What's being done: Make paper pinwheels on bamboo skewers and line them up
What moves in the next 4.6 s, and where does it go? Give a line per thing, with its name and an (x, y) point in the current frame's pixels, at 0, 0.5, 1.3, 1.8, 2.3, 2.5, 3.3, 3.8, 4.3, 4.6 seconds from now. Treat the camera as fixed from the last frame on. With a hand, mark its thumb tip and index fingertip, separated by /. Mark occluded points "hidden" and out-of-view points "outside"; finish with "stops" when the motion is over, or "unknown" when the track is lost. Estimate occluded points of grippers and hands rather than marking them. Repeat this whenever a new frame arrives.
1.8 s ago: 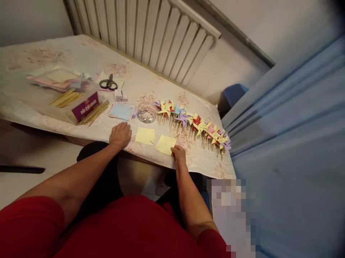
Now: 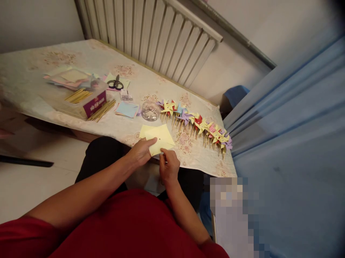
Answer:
yellow paper square (pinwheel): (160, 139) (161, 139) (163, 140) (164, 140) (164, 140) (163, 141) (164, 154) (166, 148) (164, 147) (163, 146)
left hand: (160, 138)/(161, 133) (163, 140)/(163, 134) (165, 142)/(165, 139) (165, 147)/(165, 144) (165, 146)/(165, 142) (164, 145)/(165, 140) (158, 157)/(162, 154) (164, 153)/(164, 147) (165, 148)/(161, 147) (163, 147)/(161, 147)
right hand: (163, 154)/(160, 150) (164, 151)/(162, 151) (167, 148)/(165, 152) (167, 148)/(165, 152) (166, 148)/(164, 152) (169, 148)/(169, 150) (165, 152)/(164, 154) (167, 148)/(165, 146) (165, 147)/(164, 146) (172, 144)/(172, 144)

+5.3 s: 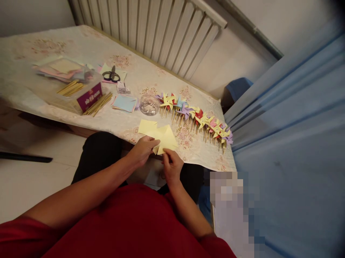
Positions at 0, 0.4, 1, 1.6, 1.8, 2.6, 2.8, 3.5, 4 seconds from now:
yellow paper square (pinwheel): (164, 140) (164, 139) (163, 139) (163, 139) (163, 140) (163, 140) (164, 144) (166, 152) (170, 147)
left hand: (162, 142)/(161, 143) (162, 143)/(161, 145) (162, 143)/(157, 148) (161, 144)/(157, 150) (162, 144)/(158, 149) (161, 144)/(156, 149) (161, 146)/(158, 149) (161, 154)/(158, 155) (164, 146)/(162, 148)
right hand: (165, 153)/(162, 150) (164, 148)/(163, 151) (164, 146)/(162, 149) (163, 145)/(162, 149) (164, 144)/(162, 148) (164, 147)/(164, 150) (178, 147)/(178, 148) (164, 152)/(163, 148) (167, 147)/(167, 142)

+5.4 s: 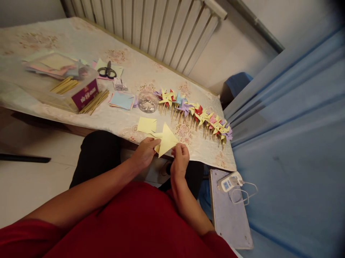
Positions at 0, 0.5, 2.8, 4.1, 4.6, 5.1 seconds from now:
right hand: (177, 145)/(176, 145) (165, 153)/(162, 150) (178, 142)/(179, 143) (166, 145)/(167, 144) (168, 140)/(169, 138) (165, 141)/(166, 140)

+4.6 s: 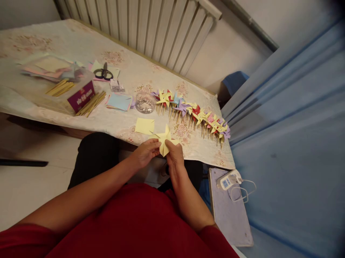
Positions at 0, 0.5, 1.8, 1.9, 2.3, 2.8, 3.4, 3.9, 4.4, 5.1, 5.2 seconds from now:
yellow paper square (pinwheel): (165, 141) (163, 140) (161, 139) (161, 138) (160, 138) (161, 139) (160, 138) (160, 139) (156, 136) (157, 122) (157, 122)
left hand: (163, 144)/(162, 143) (165, 141)/(163, 144) (161, 140)/(158, 144) (161, 141)/(158, 144) (161, 142)/(159, 146) (161, 142)/(158, 145) (161, 143)/(158, 145) (161, 143)/(158, 145) (157, 137)/(155, 140) (156, 121)/(156, 123) (156, 121)/(155, 123)
right hand: (166, 140)/(167, 139) (163, 141)/(164, 140) (163, 147)/(162, 148) (163, 145)/(163, 148) (163, 143)/(163, 147) (164, 143)/(164, 147) (162, 143)/(162, 147) (162, 144)/(162, 147) (164, 140)/(164, 142) (155, 101)/(155, 103) (151, 100)/(150, 101)

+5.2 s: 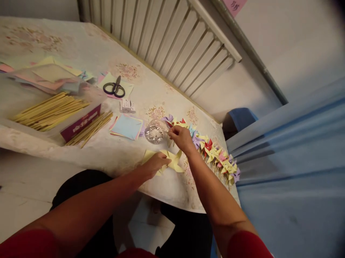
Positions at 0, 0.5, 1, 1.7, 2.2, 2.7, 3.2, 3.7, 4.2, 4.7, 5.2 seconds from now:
yellow paper square (pinwheel): (172, 162) (168, 159) (167, 158) (168, 150) stops
left hand: (171, 162)/(170, 163) (174, 159)/(170, 160) (173, 159)/(171, 159) (171, 152)/(168, 155) (171, 151)/(168, 152) (172, 152)/(168, 153) (173, 153)/(167, 155) (172, 154)/(167, 154) stops
right hand: (170, 134)/(168, 135) (157, 136)/(158, 133) (155, 135)/(154, 135) (175, 159)/(175, 160) (179, 158)/(178, 159) (177, 155)/(175, 157) (174, 154)/(173, 157) stops

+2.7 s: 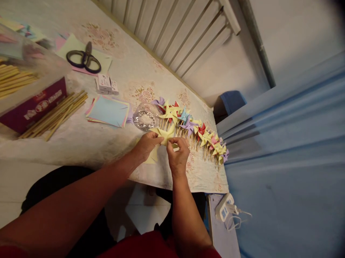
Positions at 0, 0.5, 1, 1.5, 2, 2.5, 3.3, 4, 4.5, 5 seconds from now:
right hand: (171, 142)/(169, 144) (168, 141)/(166, 144) (167, 141)/(166, 144) (167, 141)/(166, 145) (168, 141)/(166, 145) (167, 142)/(165, 146) (167, 141)/(165, 145) (166, 140)/(164, 143) stops

